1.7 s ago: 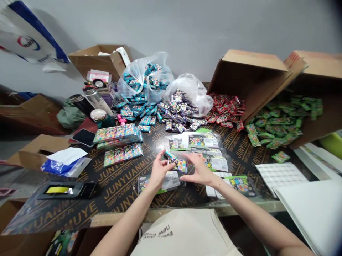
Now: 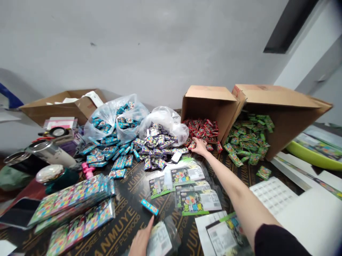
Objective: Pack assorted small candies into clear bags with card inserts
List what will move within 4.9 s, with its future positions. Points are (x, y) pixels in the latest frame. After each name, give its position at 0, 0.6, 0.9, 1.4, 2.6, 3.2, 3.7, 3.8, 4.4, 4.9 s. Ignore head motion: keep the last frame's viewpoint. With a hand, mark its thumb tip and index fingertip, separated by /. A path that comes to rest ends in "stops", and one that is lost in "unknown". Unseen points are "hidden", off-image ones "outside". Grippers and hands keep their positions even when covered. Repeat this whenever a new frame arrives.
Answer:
clear bag with card insert: (158, 243) (179, 233) (183, 231) (156, 252) outside outside outside outside outside outside
red candy packet: (192, 145) (205, 219) hidden hidden hidden hidden hidden hidden hidden hidden
green candy packet: (236, 159) (236, 159) (236, 159) (228, 157) hidden hidden hidden hidden hidden hidden
left hand: (152, 252)/(154, 217) (187, 248)/(175, 200) (190, 239)/(175, 198) outside/(155, 229) outside/(147, 223) (155, 229)/(157, 221) (161, 235)/(160, 229) (162, 237)/(161, 235) (167, 237)/(173, 228) (167, 237)/(168, 240)
right hand: (192, 150)/(193, 139) (212, 235)/(203, 197) (212, 242)/(204, 204) (230, 165)/(231, 156) (173, 255)/(170, 211) (174, 224)/(174, 204) (174, 226)/(173, 223) (174, 227)/(173, 226) (226, 212)/(225, 213) (217, 207)/(216, 208)

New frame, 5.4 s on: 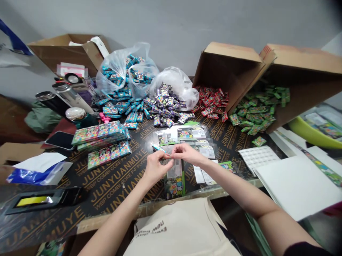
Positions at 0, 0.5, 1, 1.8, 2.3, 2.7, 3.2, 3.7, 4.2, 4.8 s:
clear bag with card insert: (174, 176) (158, 177) (147, 179) (171, 179) (169, 180) (170, 176) (110, 154) stops
clear bag with card insert: (191, 133) (191, 133) (191, 133) (191, 133) (191, 133) (191, 133) (188, 134) (187, 116) (165, 160) (161, 175)
left hand: (172, 161)/(171, 161) (151, 166)/(147, 160) (166, 177)/(169, 166) (167, 164)/(170, 164) (170, 166)/(166, 166) (166, 169)/(165, 162) (129, 158)/(129, 150) (145, 149)/(139, 137) (163, 154)/(176, 155) (169, 170)/(174, 159)
right hand: (171, 156)/(174, 158) (206, 152)/(206, 152) (215, 160)/(214, 162) (181, 154)/(179, 150) (165, 160)/(172, 161) (170, 149)/(170, 143) (185, 137)/(185, 125) (190, 111)/(192, 114) (167, 149)/(174, 137) (172, 169)/(166, 153)

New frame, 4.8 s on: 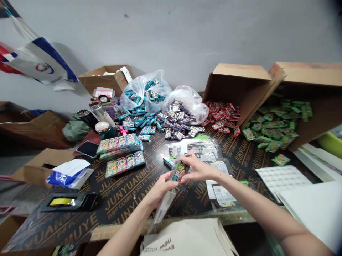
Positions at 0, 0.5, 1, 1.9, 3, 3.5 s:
clear bag with card insert: (171, 188) (166, 186) (168, 190) (178, 181) (180, 194) (179, 194)
left hand: (179, 183)/(184, 172) (170, 174)/(179, 172) (175, 180)/(180, 174) (173, 177)/(174, 179) (173, 176)/(178, 176) (173, 183)/(176, 177)
right hand: (182, 183)/(177, 167) (181, 162)/(186, 150) (178, 177)/(176, 165) (181, 190)/(177, 181) (187, 174)/(182, 171) (188, 179)/(185, 176)

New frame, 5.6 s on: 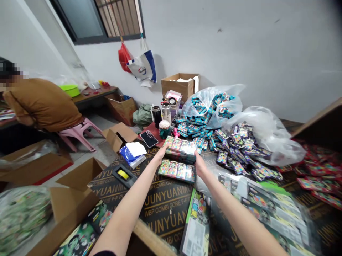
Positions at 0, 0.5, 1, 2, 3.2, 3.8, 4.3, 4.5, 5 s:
clear bag with card insert: (177, 170) (177, 170) (174, 162) stops
clear bag with card insert: (196, 224) (196, 224) (196, 224) (196, 224) (193, 206) (201, 212) (212, 216) (211, 217) (203, 211)
blue candy packet: (219, 193) (219, 193) (219, 193) (219, 193) (231, 214) (266, 243) (265, 241) (258, 247) hidden
blue candy packet: hidden hidden hidden (209, 147) (230, 187) stops
tall stack of filled candy bags: (181, 149) (178, 146) (176, 144) stops
short stack of filled candy bags: (177, 173) (177, 173) (174, 165) stops

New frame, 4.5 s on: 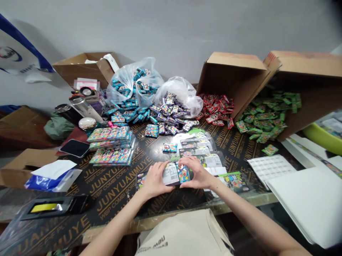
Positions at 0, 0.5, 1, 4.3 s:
clear bag with card insert: (159, 177) (153, 178) (149, 188) hidden
left hand: (172, 187)/(170, 163) (168, 181)/(163, 161) (163, 194)/(162, 169) unknown
right hand: (183, 190)/(179, 165) (178, 164)/(173, 155) (174, 142)/(174, 131) (197, 117)/(201, 113)

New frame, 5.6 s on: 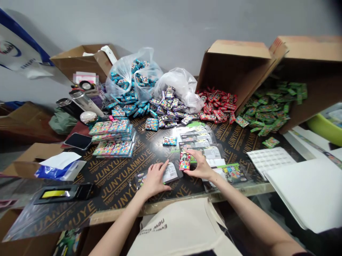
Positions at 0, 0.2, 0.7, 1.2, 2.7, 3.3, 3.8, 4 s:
clear bag with card insert: (159, 176) (158, 175) (164, 171) (165, 172) (168, 167) (176, 174) (178, 175) (180, 176)
red candy packet: (185, 160) (182, 169) hidden hidden hidden hidden hidden hidden
green candy packet: (242, 122) (242, 122) (242, 122) (234, 126) hidden hidden hidden hidden
left hand: (170, 184)/(169, 160) (167, 182)/(165, 157) (171, 175)/(167, 154) (165, 179)/(166, 163) (171, 166)/(161, 150) (167, 156)/(168, 153) (174, 156)/(174, 155) (174, 159)/(174, 160)
right hand: (187, 171)/(185, 152) (186, 178)/(182, 159) (198, 149)/(198, 138) (238, 129)/(241, 125) (182, 153)/(186, 141) (182, 154)/(182, 147) (182, 153)/(182, 152) (185, 155)/(183, 157)

